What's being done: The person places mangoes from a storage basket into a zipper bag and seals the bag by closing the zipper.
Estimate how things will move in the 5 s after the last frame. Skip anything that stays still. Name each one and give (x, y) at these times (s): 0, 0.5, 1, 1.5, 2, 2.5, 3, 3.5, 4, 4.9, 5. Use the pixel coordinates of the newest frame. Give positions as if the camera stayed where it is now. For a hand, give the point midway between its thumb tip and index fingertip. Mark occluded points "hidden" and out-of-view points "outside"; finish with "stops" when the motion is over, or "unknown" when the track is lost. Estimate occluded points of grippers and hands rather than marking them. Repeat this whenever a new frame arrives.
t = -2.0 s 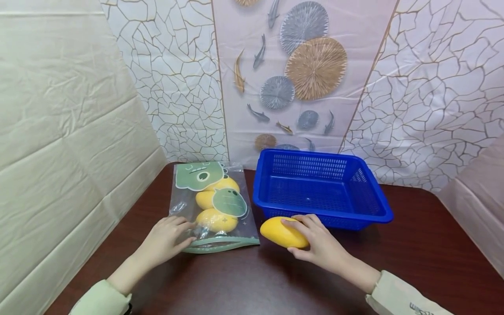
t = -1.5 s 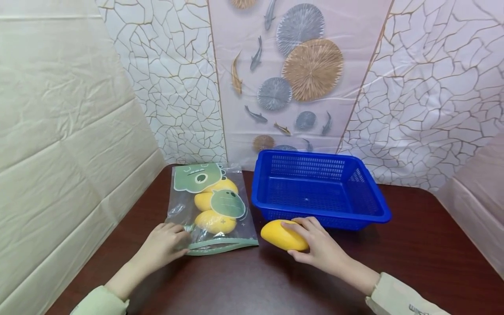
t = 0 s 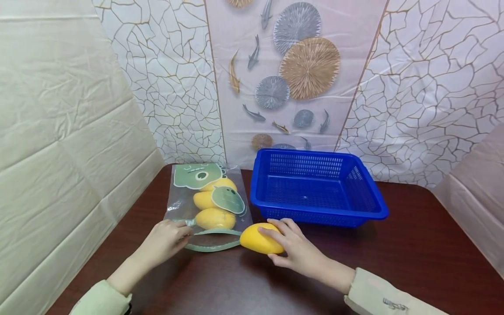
yellow mango: (262, 239) (250, 247) (244, 249) (242, 248) (236, 245) (229, 244) (218, 242) (215, 237) (218, 230) (218, 218) (218, 218)
left hand: (196, 235) (198, 229) (199, 227) (200, 229) (199, 229) (202, 230) (202, 228) (204, 228) (202, 230) stops
right hand: (268, 241) (255, 249) (248, 252) (246, 252) (243, 252) (237, 250) (228, 246) (221, 244) (219, 238) stops

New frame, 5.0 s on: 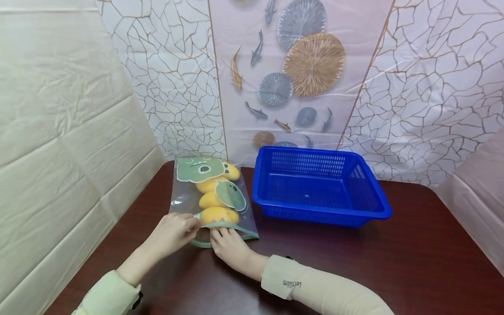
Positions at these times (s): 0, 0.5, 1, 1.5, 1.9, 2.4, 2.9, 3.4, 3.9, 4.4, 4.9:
left hand: (200, 228) (199, 231) (197, 230) (181, 222) (173, 226) (171, 231) (173, 230) (176, 237) (174, 240) (172, 238) (173, 225)
right hand: (219, 235) (223, 248) (222, 252) (219, 252) (218, 251) (212, 252) (201, 245) (187, 241) (178, 238) stops

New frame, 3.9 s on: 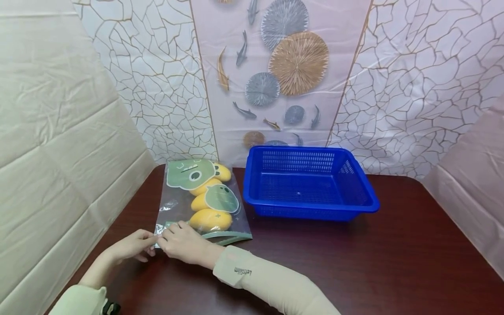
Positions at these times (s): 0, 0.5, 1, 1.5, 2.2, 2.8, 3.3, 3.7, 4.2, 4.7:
left hand: (165, 244) (163, 243) (163, 229) (164, 236) (167, 232) (165, 227) (169, 227) (185, 230) (186, 230) (179, 226)
right hand: (170, 242) (168, 240) (170, 241) (172, 237) (174, 235) (187, 237) (195, 233) (195, 231) (197, 231) (211, 229)

